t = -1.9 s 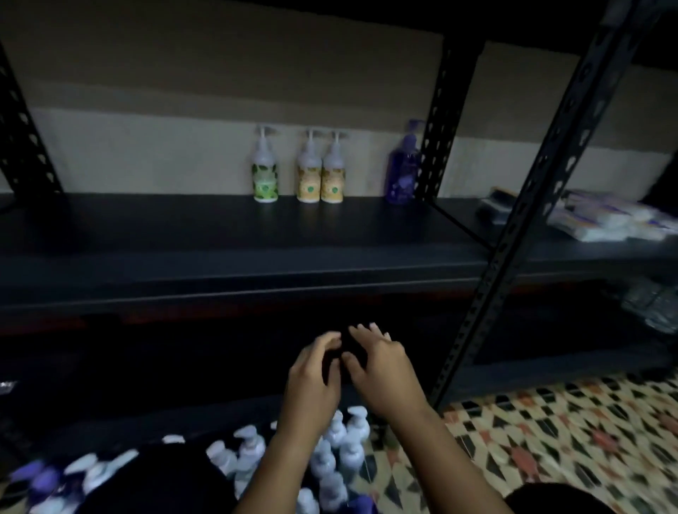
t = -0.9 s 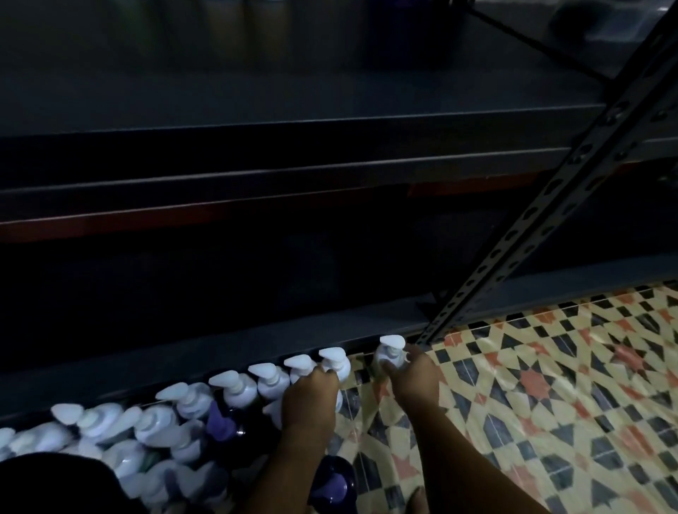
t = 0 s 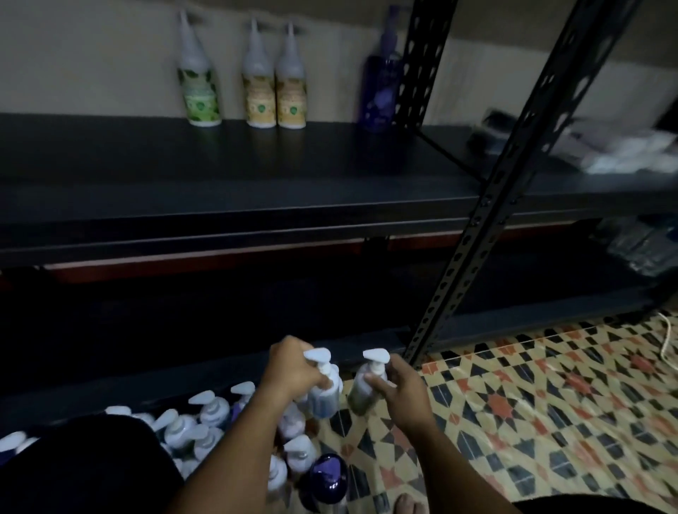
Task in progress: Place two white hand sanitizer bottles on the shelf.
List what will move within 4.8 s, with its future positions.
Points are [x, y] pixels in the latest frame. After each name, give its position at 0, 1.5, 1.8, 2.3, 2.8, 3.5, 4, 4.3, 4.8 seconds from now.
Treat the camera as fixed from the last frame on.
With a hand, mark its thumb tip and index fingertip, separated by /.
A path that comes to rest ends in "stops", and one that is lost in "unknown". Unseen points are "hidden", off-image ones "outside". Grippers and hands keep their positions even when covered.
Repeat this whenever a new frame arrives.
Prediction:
white pump bottle with blue label: [324, 389] [234, 344] [231, 345] [242, 329] [232, 329] [240, 338] [242, 320] [248, 317] [226, 297]
white pump bottle with green label: [368, 386] [324, 346] [332, 343] [324, 330] [326, 332] [328, 320] [328, 313] [325, 311] [311, 307]
left hand: [329, 385]/[313, 376] [283, 331]/[233, 294] [271, 340]/[249, 284] [272, 295]/[261, 281] [284, 320]/[246, 272] [282, 329]/[261, 263] [279, 316]/[255, 264] [281, 310]/[252, 260] [262, 292]/[232, 243]
right hand: [368, 376]/[371, 372] [273, 308]/[321, 302] [288, 343]/[324, 296] [297, 316]/[315, 266] [276, 354]/[326, 278] [278, 348]/[328, 275] [298, 338]/[323, 275] [298, 336]/[316, 271] [290, 337]/[313, 269]

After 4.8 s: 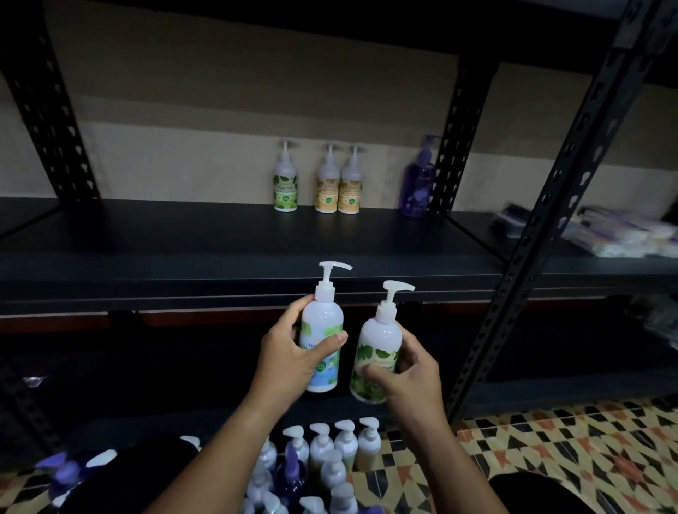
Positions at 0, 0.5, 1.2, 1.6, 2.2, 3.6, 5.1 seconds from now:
white pump bottle with blue label: [321, 339] [276, 276] [189, 201] [157, 195] [160, 193] [149, 186] [158, 196]
white pump bottle with green label: [376, 352] [336, 304] [262, 230] [258, 217] [254, 193] [258, 180] [259, 181]
left hand: [343, 337]/[324, 301] [309, 279]/[279, 254] [223, 200]/[192, 185] [189, 193]/[152, 181] [186, 193]/[150, 181] [178, 192]/[145, 183] [190, 204]/[158, 178]
right hand: [362, 373]/[379, 323] [322, 328]/[341, 281] [242, 247]/[266, 206] [236, 232]/[264, 197] [241, 214]/[264, 203] [250, 201]/[272, 193] [226, 223]/[238, 219]

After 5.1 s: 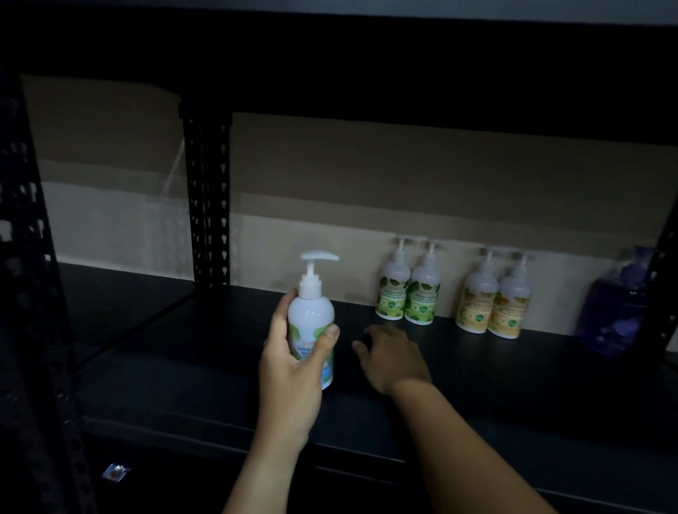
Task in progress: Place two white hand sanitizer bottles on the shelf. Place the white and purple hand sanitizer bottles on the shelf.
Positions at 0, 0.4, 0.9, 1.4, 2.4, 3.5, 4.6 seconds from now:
white pump bottle with blue label: [311, 333] [322, 335] [333, 300] [341, 281] stops
left hand: [334, 328]/[304, 291] [341, 341]/[314, 294] [351, 310]/[333, 279] [358, 298]/[339, 283] [358, 300]/[335, 279] [487, 486]/[485, 438] outside
right hand: [356, 339]/[367, 331] [356, 345]/[364, 329] [355, 344]/[364, 327] [352, 341]/[364, 326] [352, 341]/[364, 326] outside/[520, 486] outside

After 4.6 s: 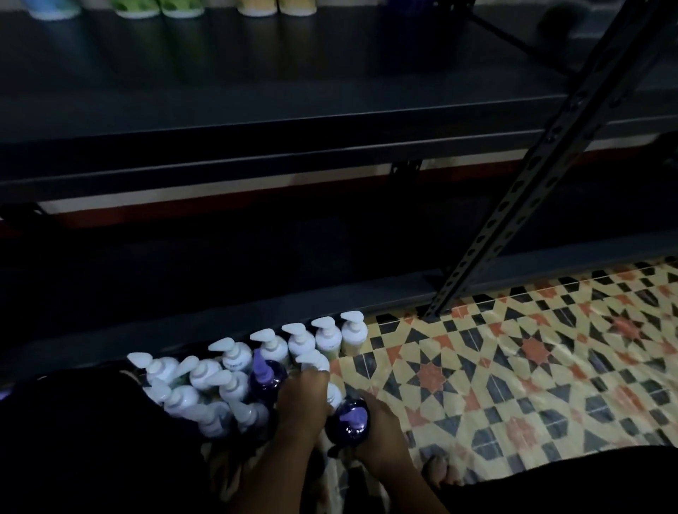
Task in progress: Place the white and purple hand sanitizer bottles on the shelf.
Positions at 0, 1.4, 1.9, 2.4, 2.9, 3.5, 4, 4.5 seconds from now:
white pump bottle with green label: [329, 396] [250, 269] [219, 303] [214, 303] [235, 301] [223, 286] [222, 284] [224, 280]
purple pump bottle: [349, 422] [367, 257] [316, 304] [324, 302] [323, 322] [327, 320] [334, 305] [326, 311]
left hand: [323, 393]/[323, 381] [246, 168]/[257, 202] [258, 223]/[218, 249] [266, 283]/[229, 229] [271, 268]/[226, 174] [267, 279]/[219, 224] [281, 297]/[233, 221] [270, 289]/[237, 213]
right hand: [339, 458]/[346, 416] [351, 226]/[381, 193] [233, 286]/[331, 197] [275, 304]/[337, 233] [243, 343]/[345, 228] [256, 340]/[353, 219] [304, 284]/[323, 249] [280, 326]/[332, 249]

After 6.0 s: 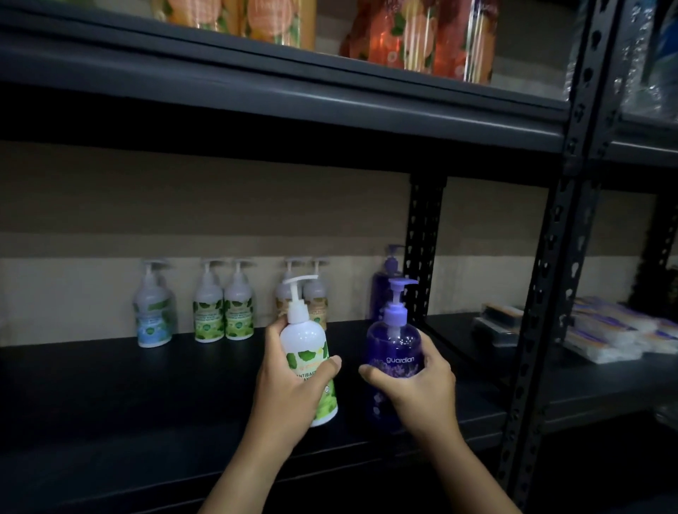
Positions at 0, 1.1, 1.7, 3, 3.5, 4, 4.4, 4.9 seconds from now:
white pump bottle with green label: [308, 366] [280, 350] [283, 351] [171, 413] [175, 375] [206, 327] [209, 320] [209, 319]
purple pump bottle: [393, 366] [369, 297] stops
left hand: [339, 359]/[305, 322] [297, 331]/[261, 308] [299, 336]/[263, 310] [192, 415]/[181, 357] [194, 389]/[163, 329] [220, 350]/[207, 328] [220, 342]/[205, 327] [219, 342]/[199, 324]
right hand: [363, 376]/[389, 336] [350, 323]/[375, 315] [348, 320]/[376, 313] [221, 388]/[231, 370] [218, 378]/[232, 356] stops

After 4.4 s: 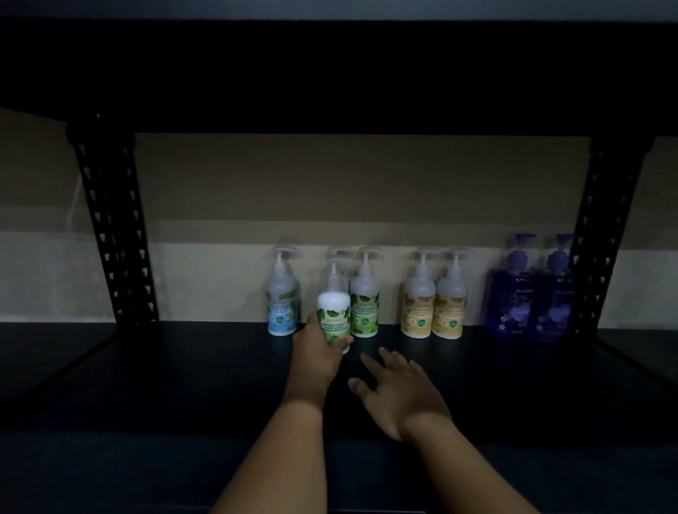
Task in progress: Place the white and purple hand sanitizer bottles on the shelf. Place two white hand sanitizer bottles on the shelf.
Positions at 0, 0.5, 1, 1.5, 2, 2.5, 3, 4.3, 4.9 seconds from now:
left hand: [350, 339]/[332, 321] [348, 338]/[326, 316] [338, 377]/[317, 339] outside outside outside outside outside outside
right hand: [352, 376]/[363, 349] [353, 377]/[364, 350] [358, 378]/[372, 358] outside outside outside outside outside outside

